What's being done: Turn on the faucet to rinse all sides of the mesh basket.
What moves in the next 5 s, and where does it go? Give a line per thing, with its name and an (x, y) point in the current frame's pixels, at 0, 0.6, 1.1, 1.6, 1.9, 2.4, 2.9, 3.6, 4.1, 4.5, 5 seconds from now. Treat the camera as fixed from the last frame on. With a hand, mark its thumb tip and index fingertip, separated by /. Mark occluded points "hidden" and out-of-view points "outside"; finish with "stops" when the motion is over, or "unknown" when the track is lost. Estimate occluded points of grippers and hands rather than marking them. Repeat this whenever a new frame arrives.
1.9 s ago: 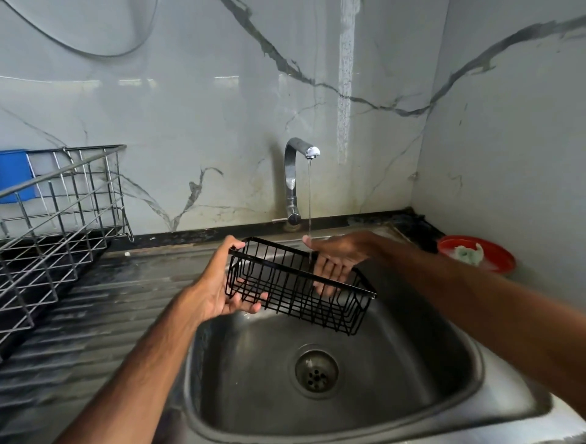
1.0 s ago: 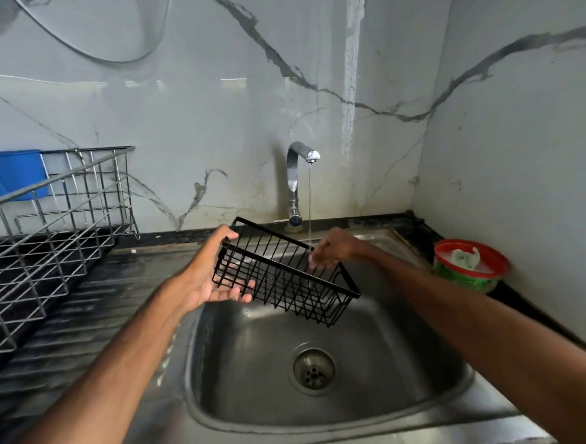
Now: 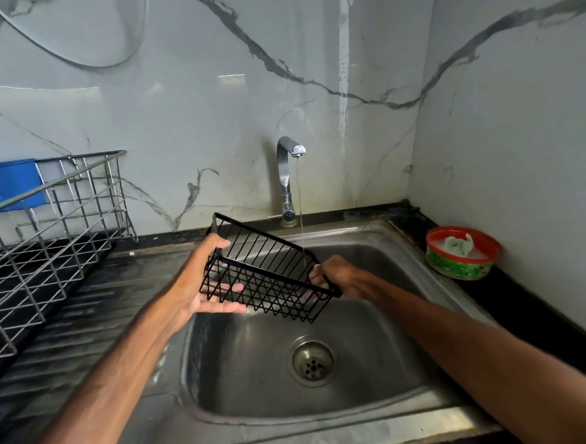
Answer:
black wire mesh basket: (268, 271) (271, 280) (273, 282) (275, 262) (268, 264) (268, 260) (259, 259) (278, 263) (274, 260) (267, 256) (268, 254)
left hand: (232, 243)/(229, 247) (234, 230)/(214, 259) (222, 229)/(243, 247) (217, 234)/(258, 262) (213, 244)/(259, 260) (229, 246)/(256, 253) (216, 246)/(242, 261) (230, 245)/(267, 253) (231, 243)/(261, 253) (228, 241)/(254, 249) (239, 248)/(261, 241)
right hand: (319, 269)/(313, 282) (324, 253)/(315, 264) (319, 264)/(313, 276) (320, 264)/(314, 275) (314, 266)/(307, 279) (309, 276)/(304, 285) (305, 272)/(302, 279) (301, 256)/(296, 266) (301, 261)/(296, 274) (308, 294)/(296, 301) (288, 280)/(287, 287)

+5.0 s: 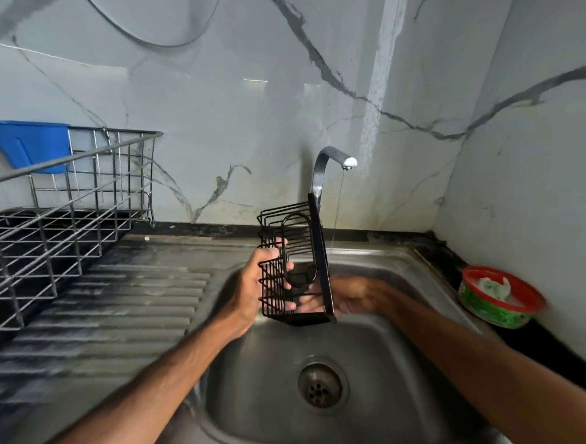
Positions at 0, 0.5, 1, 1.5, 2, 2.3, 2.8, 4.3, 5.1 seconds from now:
black wire mesh basket: (295, 264) (298, 269) (294, 276) (314, 296) (327, 291) (330, 293) (335, 303) (341, 318) (342, 315)
left hand: (276, 254)/(294, 250) (281, 266)/(292, 246) (268, 249)/(289, 260) (279, 253)/(313, 276) (265, 236)/(304, 266) (331, 304)/(291, 282) (307, 289)/(300, 292) (310, 294)/(311, 308) (310, 292)/(317, 307)
right hand: (308, 294)/(303, 301) (319, 280)/(309, 284) (328, 280)/(330, 266) (328, 278)/(321, 276) (341, 278)/(334, 277) (348, 285)/(343, 286) (354, 282)/(344, 293) (312, 313)/(331, 284) (317, 300)/(327, 271)

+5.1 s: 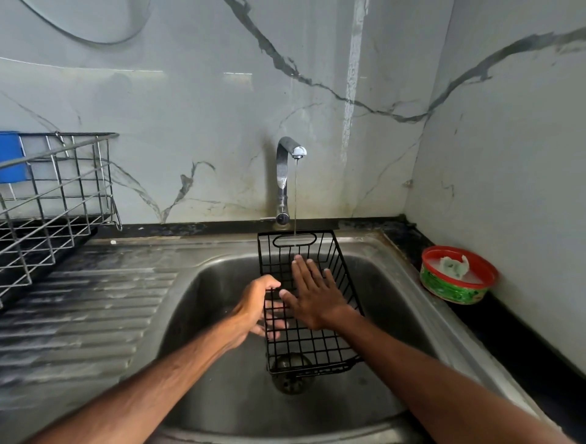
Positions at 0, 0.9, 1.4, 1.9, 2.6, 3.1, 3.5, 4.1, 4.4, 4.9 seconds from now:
black wire mesh basket: (308, 304) (301, 299) (298, 294) (302, 297) (291, 278) (285, 280) (277, 276) (264, 272) (271, 287) (281, 292)
left hand: (274, 283)/(283, 298) (273, 284)/(278, 285) (272, 281)/(270, 270) (276, 279)/(277, 276) (255, 266)/(260, 265) (245, 264)/(241, 260) unknown
right hand: (284, 290)/(295, 261) (271, 285)/(287, 251) (296, 237)/(296, 231) (310, 239)/(281, 255) (292, 241)/(272, 246) (271, 308)/(260, 330) (277, 255)/(281, 272) (304, 224)/(288, 231) (302, 214)/(283, 212) (287, 226)/(278, 228)

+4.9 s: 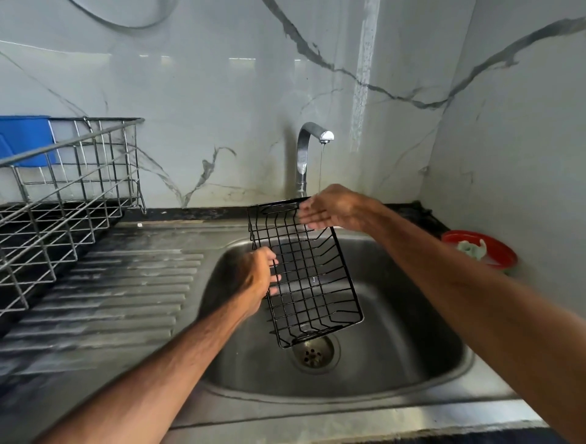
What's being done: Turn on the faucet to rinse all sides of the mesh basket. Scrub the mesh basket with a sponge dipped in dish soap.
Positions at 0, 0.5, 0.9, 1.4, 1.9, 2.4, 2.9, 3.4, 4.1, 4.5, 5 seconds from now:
black wire mesh basket: (304, 273) (282, 274) (275, 269) (284, 269) (292, 276) (290, 278) (321, 272) (326, 280) (322, 277) (324, 279) (327, 282)
left hand: (268, 257)/(276, 260) (251, 249)/(257, 258) (243, 245)/(248, 258) (255, 245)/(258, 259) (273, 242)/(267, 240) (266, 244)/(280, 236) (290, 231)/(279, 228) (316, 233)/(313, 234) (309, 246)/(318, 234) (314, 243)/(316, 237) (316, 244)/(323, 243)
right hand: (310, 210)/(302, 212) (317, 196)/(316, 215) (310, 183)/(302, 196) (327, 177)/(314, 186) (323, 222)/(322, 216) (306, 242)/(323, 248) (325, 229)/(342, 239) (309, 249)/(337, 217) (328, 252)/(338, 234) (441, 229)/(439, 227) (454, 251)/(463, 238)

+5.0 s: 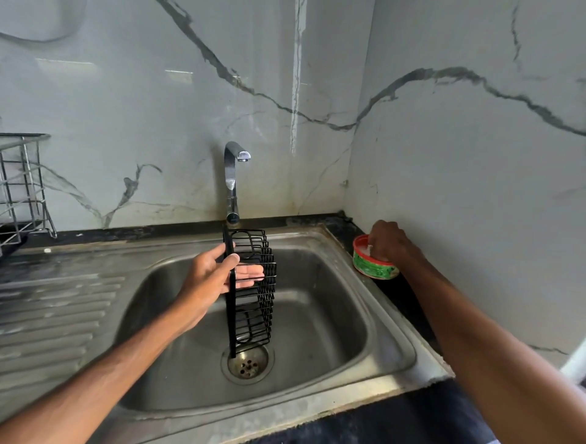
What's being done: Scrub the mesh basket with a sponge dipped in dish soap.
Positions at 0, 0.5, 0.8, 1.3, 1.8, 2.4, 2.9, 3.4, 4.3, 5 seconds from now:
small pale sponge: (369, 248) (365, 246) (367, 235) (367, 226) (359, 216) (258, 242) (263, 244) (239, 243) (258, 228) (213, 268)
left hand: (238, 256)/(245, 254) (238, 255)/(244, 250) (238, 255)/(245, 253) (237, 256)/(246, 251) (238, 254)/(244, 250) (233, 256)/(249, 252) (269, 287)/(236, 243) (262, 296)/(238, 256) (254, 294)/(227, 247) (239, 289)/(221, 244)
right hand: (364, 253)/(372, 241) (357, 249)/(362, 247) (367, 242)/(363, 229) (362, 227)/(362, 220) (360, 214)/(359, 208) (259, 249)/(254, 242) (265, 252)/(258, 243) (254, 248)/(235, 249) (279, 242)/(253, 234) (240, 281)/(210, 278)

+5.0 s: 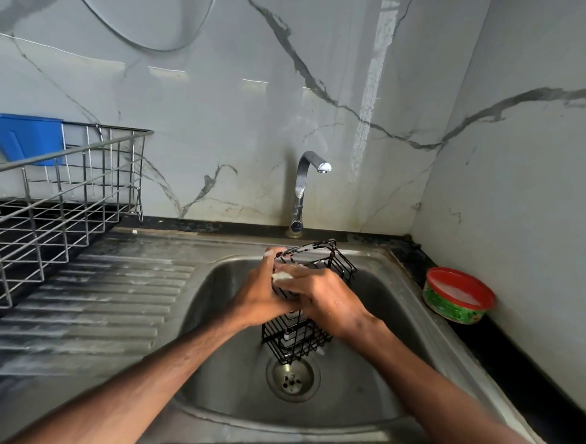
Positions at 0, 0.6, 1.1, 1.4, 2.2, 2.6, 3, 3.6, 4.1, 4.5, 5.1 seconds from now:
small pale sponge: (283, 277) (283, 278) (325, 260) (289, 275) (323, 265) (311, 261) (342, 253) (287, 267) (288, 262) (345, 249) (271, 281)
left hand: (298, 301)/(286, 252) (302, 298)/(285, 244) (303, 298)/(289, 243) (302, 289)/(290, 239) (301, 290)/(283, 242) (308, 302)/(295, 246) (311, 305)/(300, 246) (308, 312)/(301, 261) (312, 313)/(299, 248) (308, 302)/(301, 248) (294, 307)/(285, 247)
right hand: (303, 295)/(274, 286) (308, 293)/(277, 285) (345, 278)/(317, 265) (306, 298)/(281, 277) (341, 283)/(314, 268) (322, 277)/(300, 265) (355, 268)/(335, 254) (311, 292)/(273, 266) (313, 284)/(286, 273) (360, 268)/(339, 247) (294, 305)/(272, 291)

